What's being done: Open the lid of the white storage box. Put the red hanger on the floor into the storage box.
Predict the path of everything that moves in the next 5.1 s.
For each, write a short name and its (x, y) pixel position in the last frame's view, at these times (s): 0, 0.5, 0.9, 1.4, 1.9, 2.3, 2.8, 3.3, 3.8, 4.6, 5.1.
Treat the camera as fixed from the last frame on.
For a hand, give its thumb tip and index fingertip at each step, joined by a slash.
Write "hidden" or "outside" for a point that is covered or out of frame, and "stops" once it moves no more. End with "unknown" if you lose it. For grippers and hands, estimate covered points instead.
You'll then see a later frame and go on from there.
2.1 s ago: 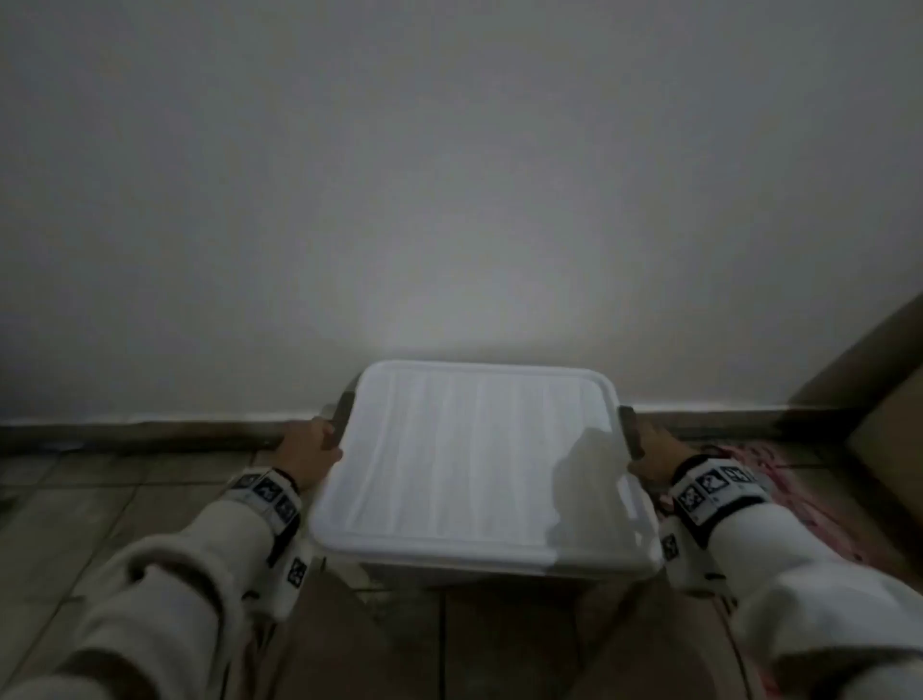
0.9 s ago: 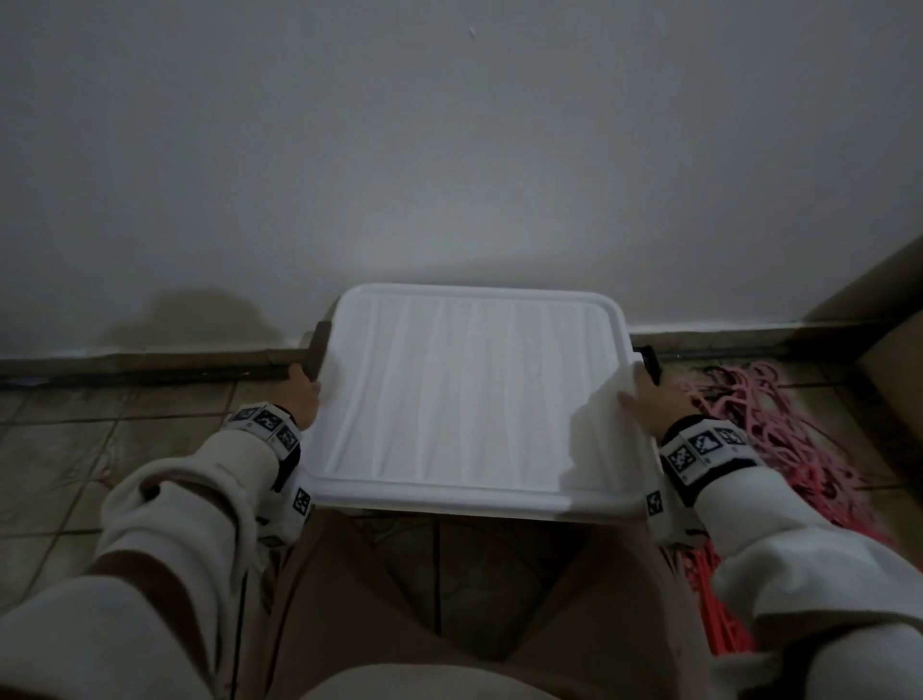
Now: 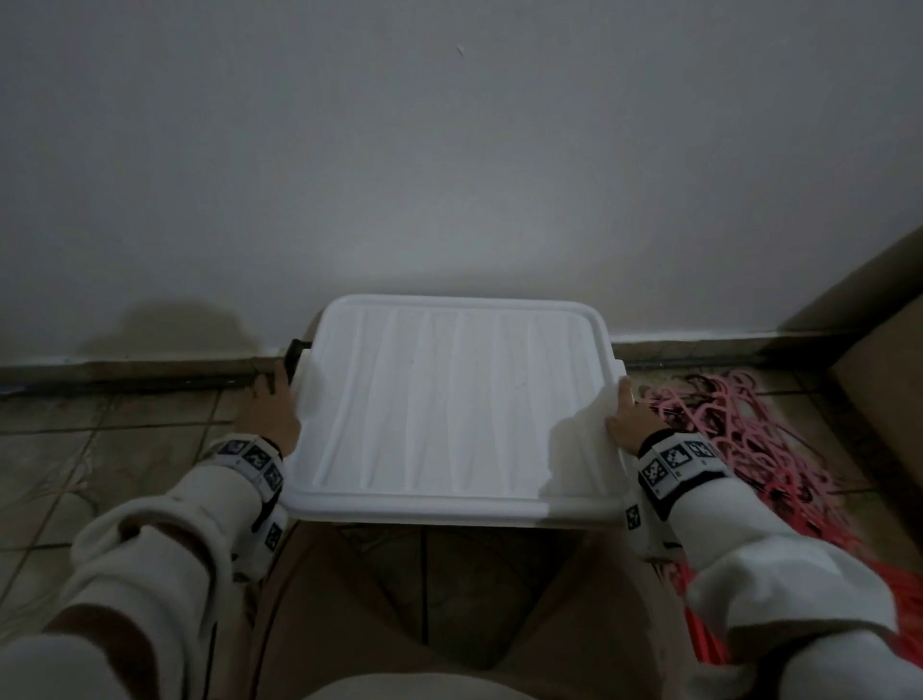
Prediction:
white storage box lid: (459, 404) (459, 412) (460, 428) (460, 344) (459, 267) (452, 254) (438, 276) (450, 281) (431, 258) stops
bunch of red hangers: hidden hidden hidden hidden hidden hidden hidden hidden hidden (805, 625) (786, 635)
left hand: (291, 407)/(273, 367) (296, 427)/(284, 438) (284, 438)/(276, 455) (251, 337)/(246, 328) (290, 207)/(267, 231) (327, 187)/(292, 222) (328, 236)/(295, 262) (337, 250)/(308, 254) (556, 344)/(564, 321) (725, 558)/(737, 563) (739, 624)/(717, 588)
right hand: (613, 414)/(634, 376) (625, 437)/(631, 437) (638, 441)/(639, 438) (669, 320)/(666, 326) (613, 230)/(627, 219) (574, 214)/(590, 218) (541, 243)/(559, 242) (565, 283)/(575, 257) (703, 430)/(722, 399) outside (843, 678)/(883, 691)

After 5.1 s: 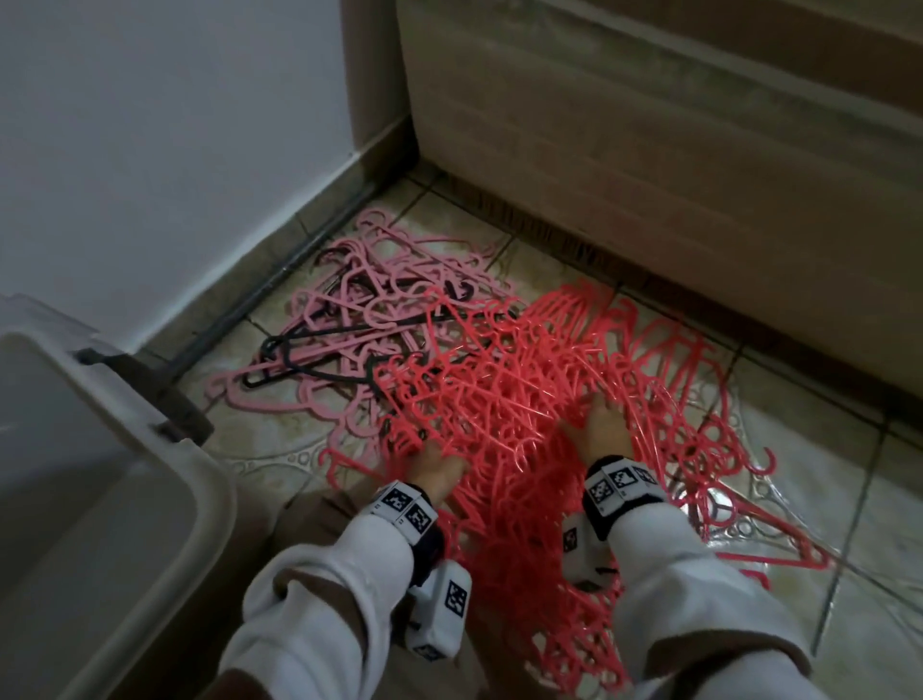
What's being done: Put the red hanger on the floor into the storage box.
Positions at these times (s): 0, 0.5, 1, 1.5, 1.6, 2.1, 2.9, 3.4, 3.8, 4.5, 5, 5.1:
bunch of red hangers: (508, 430) (508, 419) (512, 433) (521, 433) (518, 432) (518, 430) (527, 316) (366, 60) hidden hidden outside outside
left hand: (465, 466)/(446, 442) (449, 439)/(415, 427) (500, 461)/(440, 436) (512, 477)/(523, 478) (505, 467)/(513, 473) (537, 457)/(512, 444) (522, 305)/(503, 291) (367, 44)/(335, 46) unknown
right hand: (557, 422)/(586, 401) (554, 401)/(588, 371) (531, 422)/(562, 391) (529, 414)/(570, 398) (530, 410)/(563, 409) (510, 432)/(521, 407) (510, 256)/(525, 222) outside unknown

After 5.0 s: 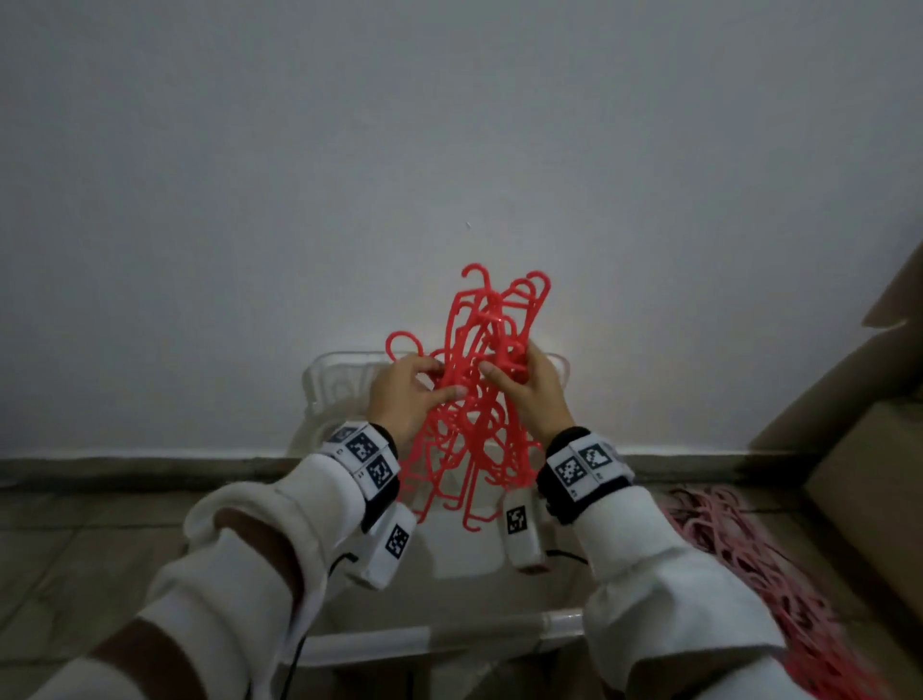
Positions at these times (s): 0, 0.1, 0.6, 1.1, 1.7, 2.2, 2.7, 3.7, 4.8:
bunch of red hangers: (473, 393) (463, 410) (439, 521) (448, 547) (445, 551) (440, 548) (443, 537) (458, 526) (461, 502)
left hand: (471, 387)/(450, 371) (461, 403)/(447, 385) (415, 483)/(410, 473) (413, 499)/(413, 500) (409, 536)/(397, 518) (412, 531)/(428, 516) (419, 503)/(441, 483) (442, 472)/(451, 473) (467, 460)/(470, 461)
right hand: (480, 363)/(489, 339) (468, 378)/(476, 358) (477, 497)/(488, 481) (482, 501)/(484, 488) (479, 545)/(470, 541) (459, 542)/(461, 537) (471, 502)/(474, 494) (495, 517)/(491, 513) (478, 463)/(494, 446)

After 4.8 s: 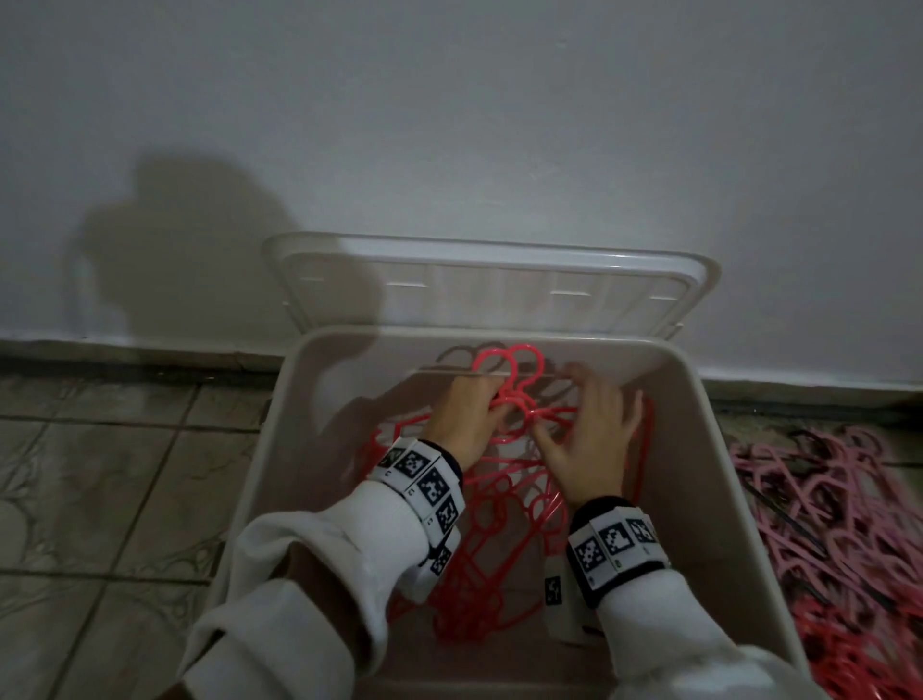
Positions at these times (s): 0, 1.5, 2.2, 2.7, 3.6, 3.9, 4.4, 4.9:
bunch of red hangers: (502, 462) (452, 447) (449, 438) (456, 439) (466, 469) (464, 480) (428, 462) (432, 461)
red plastic hanger: hidden (614, 520) (572, 469) (470, 438) (502, 456) (480, 480) hidden hidden
red plastic hanger: hidden hidden hidden hidden hidden hidden (580, 466) (612, 469)
left hand: (516, 400)/(519, 400) (432, 400)/(439, 392) (426, 395)/(431, 389) (450, 430)/(467, 416) (483, 469)/(495, 467) (455, 452)/(471, 451) (402, 429)/(404, 416) (408, 424)/(417, 428)
right hand: (532, 412)/(559, 381) (570, 497)/(574, 489) (594, 396)/(603, 410) (520, 452)/(514, 458) (514, 552)/(493, 545) (550, 484)/(548, 498) (579, 473)/(587, 472) (613, 469)/(610, 458)

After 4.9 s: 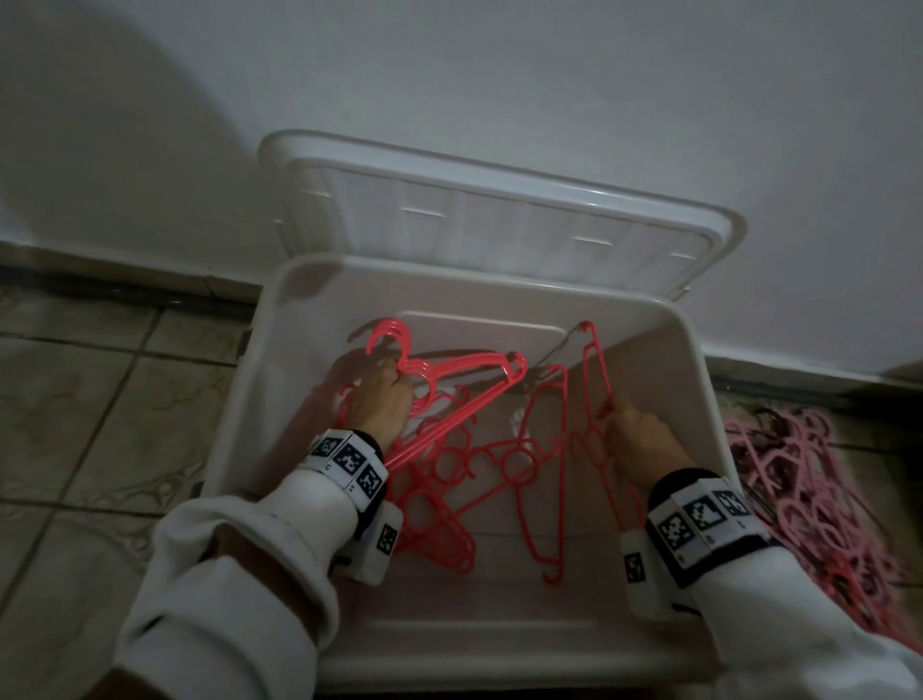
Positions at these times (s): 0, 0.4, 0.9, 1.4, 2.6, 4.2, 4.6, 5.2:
bunch of red hangers: (425, 408) (429, 419) (446, 420) (448, 419) (449, 455) (431, 451) (432, 447) (439, 451)
red plastic hanger: (603, 430) (571, 373) (489, 410) (491, 415) hidden hidden hidden hidden
red plastic hanger: (539, 469) (539, 469) (539, 469) (539, 469) (539, 469) (624, 415) (629, 412) (622, 399)
left hand: (404, 368)/(410, 374) (410, 380)/(421, 402) (466, 395)/(469, 394) (461, 391)/(468, 385) (452, 424)/(454, 387) (431, 412)/(427, 421) (417, 418)/(418, 407) (438, 406)/(439, 415)
right hand: (605, 430)/(602, 419) (582, 357)/(572, 363) (501, 410)/(495, 421) (492, 435)/(483, 457) (484, 438)/(471, 407) (612, 423)/(607, 394) (606, 387)/(589, 373) (620, 388)/(607, 380)

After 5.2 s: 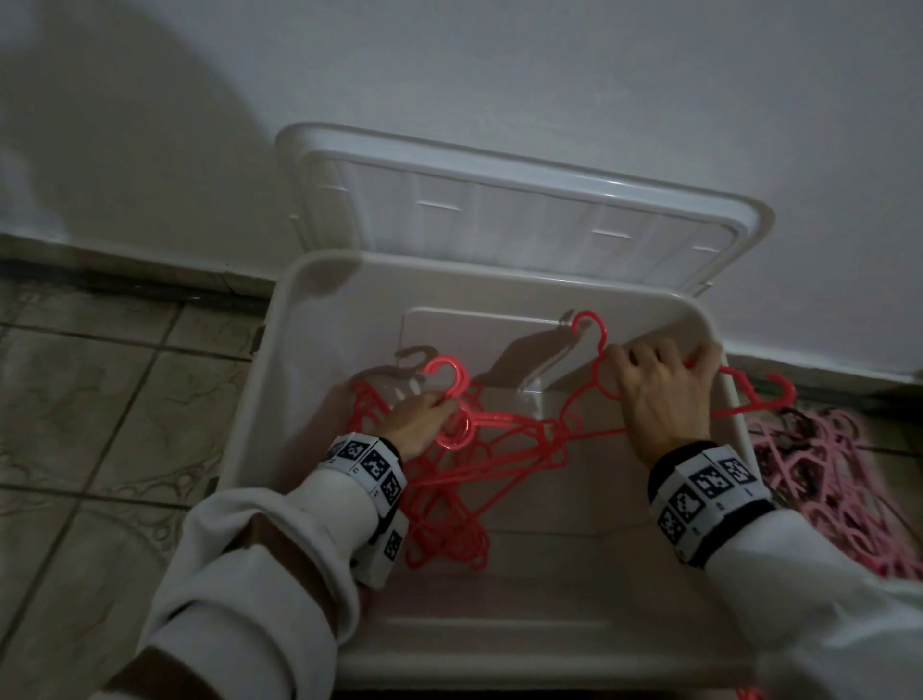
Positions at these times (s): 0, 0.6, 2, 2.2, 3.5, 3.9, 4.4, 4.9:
bunch of red hangers: (453, 447) (468, 452) (473, 438) (480, 438) (478, 425) (482, 430) (487, 423) (515, 424)
red plastic hanger: (642, 397) (625, 369) (506, 427) hidden hidden hidden hidden hidden
left hand: (452, 402)/(453, 411) (479, 405)/(478, 426) (471, 396)/(487, 416) (483, 403)/(494, 405) (463, 378)/(471, 376) (487, 404)/(488, 410) (446, 370)/(461, 385) (490, 382)/(494, 405)
right hand: (638, 386)/(624, 377) (643, 343)/(635, 334) (494, 407)/(489, 391) (507, 399)/(504, 391) (510, 399)/(499, 383) (497, 398)/(491, 382) (531, 391)/(517, 369) (570, 393)/(542, 377)

